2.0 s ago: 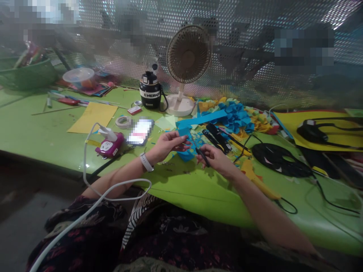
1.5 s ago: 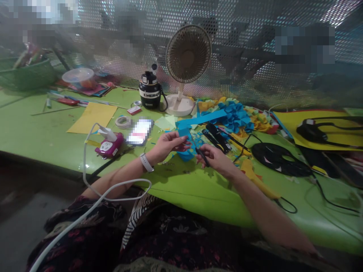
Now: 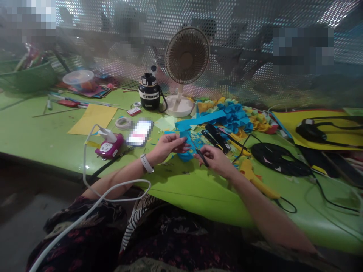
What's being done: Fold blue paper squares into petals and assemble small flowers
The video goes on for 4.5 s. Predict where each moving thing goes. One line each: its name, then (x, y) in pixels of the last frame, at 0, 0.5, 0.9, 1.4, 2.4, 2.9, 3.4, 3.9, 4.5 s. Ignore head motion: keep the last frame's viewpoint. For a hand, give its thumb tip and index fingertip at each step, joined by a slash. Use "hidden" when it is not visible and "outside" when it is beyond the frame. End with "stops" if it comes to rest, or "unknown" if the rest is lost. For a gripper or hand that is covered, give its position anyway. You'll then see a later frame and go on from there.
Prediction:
black-handled scissors: (200, 154) (200, 154) (200, 155) (200, 155) (201, 154) (201, 155) (200, 152) (201, 151) (192, 160)
small blue paper piece: (185, 138) (186, 139) (185, 140) (186, 141) (186, 141) (186, 141) (181, 134) (177, 133) (163, 120)
left hand: (188, 139)/(182, 143) (187, 138)/(182, 143) (187, 136)/(183, 140) (187, 138)/(184, 140) (186, 138)/(183, 141) (185, 138)/(182, 141) (181, 128)/(177, 136) (184, 137)/(184, 127) (167, 117)/(162, 118)
right hand: (191, 157)/(201, 157) (191, 157)/(201, 158) (191, 156)/(200, 158) (191, 156)/(200, 158) (192, 155)/(201, 159) (191, 155)/(202, 159) (192, 152)/(205, 156) (201, 153)/(204, 154) (191, 163)/(196, 164)

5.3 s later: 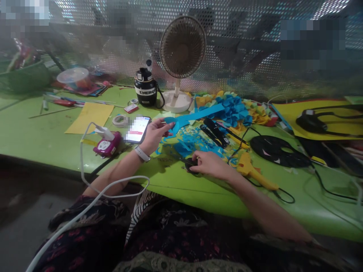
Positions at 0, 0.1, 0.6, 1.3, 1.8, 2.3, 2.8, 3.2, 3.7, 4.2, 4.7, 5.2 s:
small blue paper piece: (170, 122) (171, 122) (166, 116) (163, 116) (171, 123) (190, 132) (185, 137) stops
left hand: (176, 124)/(170, 121) (176, 124)/(171, 123) (169, 117)/(165, 115) (166, 113)/(163, 115) (172, 121)/(167, 122) (172, 136)/(171, 133) (183, 132)/(179, 137) (184, 135)/(180, 139) (187, 140)/(188, 141) (189, 142)/(189, 143) (188, 142)/(188, 143) (189, 141)/(185, 145)
right hand: (191, 169)/(192, 164) (190, 170)/(193, 165) (190, 151)/(196, 154) (170, 132)/(172, 126) (178, 128)/(180, 130) (194, 130)/(194, 124) (190, 139)/(186, 134) (189, 141)/(185, 141) (188, 137)/(192, 137) (187, 137)/(192, 138) (188, 136)/(193, 138) (187, 137)/(194, 144)

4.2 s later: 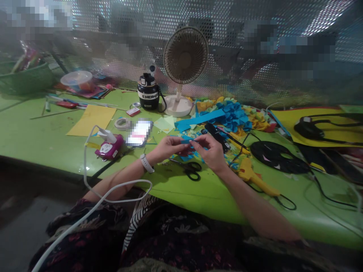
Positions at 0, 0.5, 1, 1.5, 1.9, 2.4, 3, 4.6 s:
right hand: (190, 142)/(194, 143) (190, 141)/(195, 142) (189, 142)/(196, 149) (189, 144)/(195, 150) (212, 134)/(214, 140) (254, 183)/(248, 172) (284, 162)/(281, 159) (306, 203)/(303, 204)

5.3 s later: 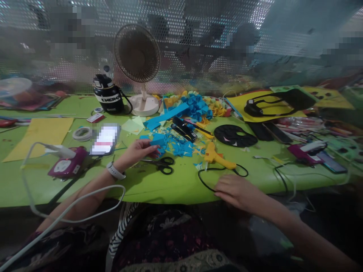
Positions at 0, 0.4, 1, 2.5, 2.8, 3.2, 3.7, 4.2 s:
yellow hot glue gun: (217, 158) (217, 158) (245, 140) (237, 153) (226, 161) (224, 163) (239, 152) (236, 152)
small blue paper piece: (151, 141) (151, 140) (152, 143) (201, 157) (197, 151) (197, 152) hidden hidden
left hand: (161, 148)/(158, 151) (161, 148)/(158, 150) (161, 147)/(157, 151) (215, 151)/(201, 166) (204, 140)/(203, 152) (202, 145)/(203, 154) (219, 162)/(208, 165) (214, 150)/(215, 153)
right hand: (217, 193)/(221, 197) (234, 170)/(230, 166) (250, 149)/(251, 146) (245, 171)/(236, 163) (242, 176)/(233, 168) (242, 177)/(233, 169) (247, 171)/(239, 165) (243, 172)/(235, 166)

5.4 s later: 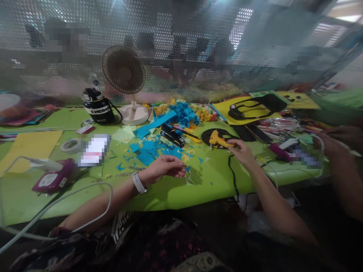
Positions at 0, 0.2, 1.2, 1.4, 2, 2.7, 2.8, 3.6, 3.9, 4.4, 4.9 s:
small blue paper piece: hidden hidden hidden hidden (171, 157) (165, 159) (166, 159) (161, 151) stops
left hand: (186, 163)/(183, 167) (187, 164)/(183, 167) (187, 162)/(183, 164) (184, 161)/(181, 164) (170, 163)/(169, 165) (164, 165)/(162, 171) (164, 161)/(163, 164) (158, 147)/(155, 152) (161, 151)/(159, 156) (160, 153)/(163, 156) (163, 155)/(164, 159)
right hand: (228, 146)/(228, 143) (231, 145)/(229, 143) (202, 152)/(201, 150) (182, 154)/(181, 152) (172, 151)/(174, 151) (167, 160)/(168, 159) (166, 160)/(169, 159) (168, 152)/(165, 144) (165, 156)/(163, 158) (165, 152)/(168, 153) (164, 153)/(168, 154)

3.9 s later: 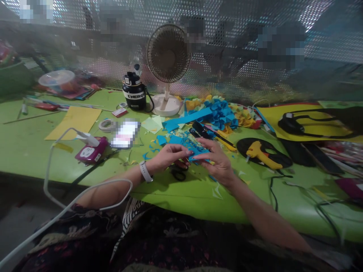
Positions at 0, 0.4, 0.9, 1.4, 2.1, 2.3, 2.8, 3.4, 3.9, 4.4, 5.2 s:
small blue paper piece: (192, 156) (194, 153) (194, 153) (193, 154) (192, 155) (192, 156) (192, 156) (193, 155) (193, 154) (174, 134) (171, 129)
left hand: (194, 153)/(188, 156) (193, 156)/(192, 157) (195, 158)/(192, 161) (194, 158)/(191, 162) (196, 159)/(189, 163) (197, 160)/(190, 166) (196, 160)/(189, 165) (195, 160)/(190, 164) (196, 156)/(189, 158) (179, 129)/(173, 130) (174, 124)/(170, 127)
right hand: (196, 159)/(192, 160) (197, 154)/(198, 155) (196, 155)/(198, 157) (195, 156)/(197, 157) (192, 155)/(199, 165) (194, 154)/(200, 164) (192, 157)/(199, 163) (192, 155)/(199, 161) (193, 152)/(199, 162) (204, 143)/(208, 148) (229, 138)/(228, 139)

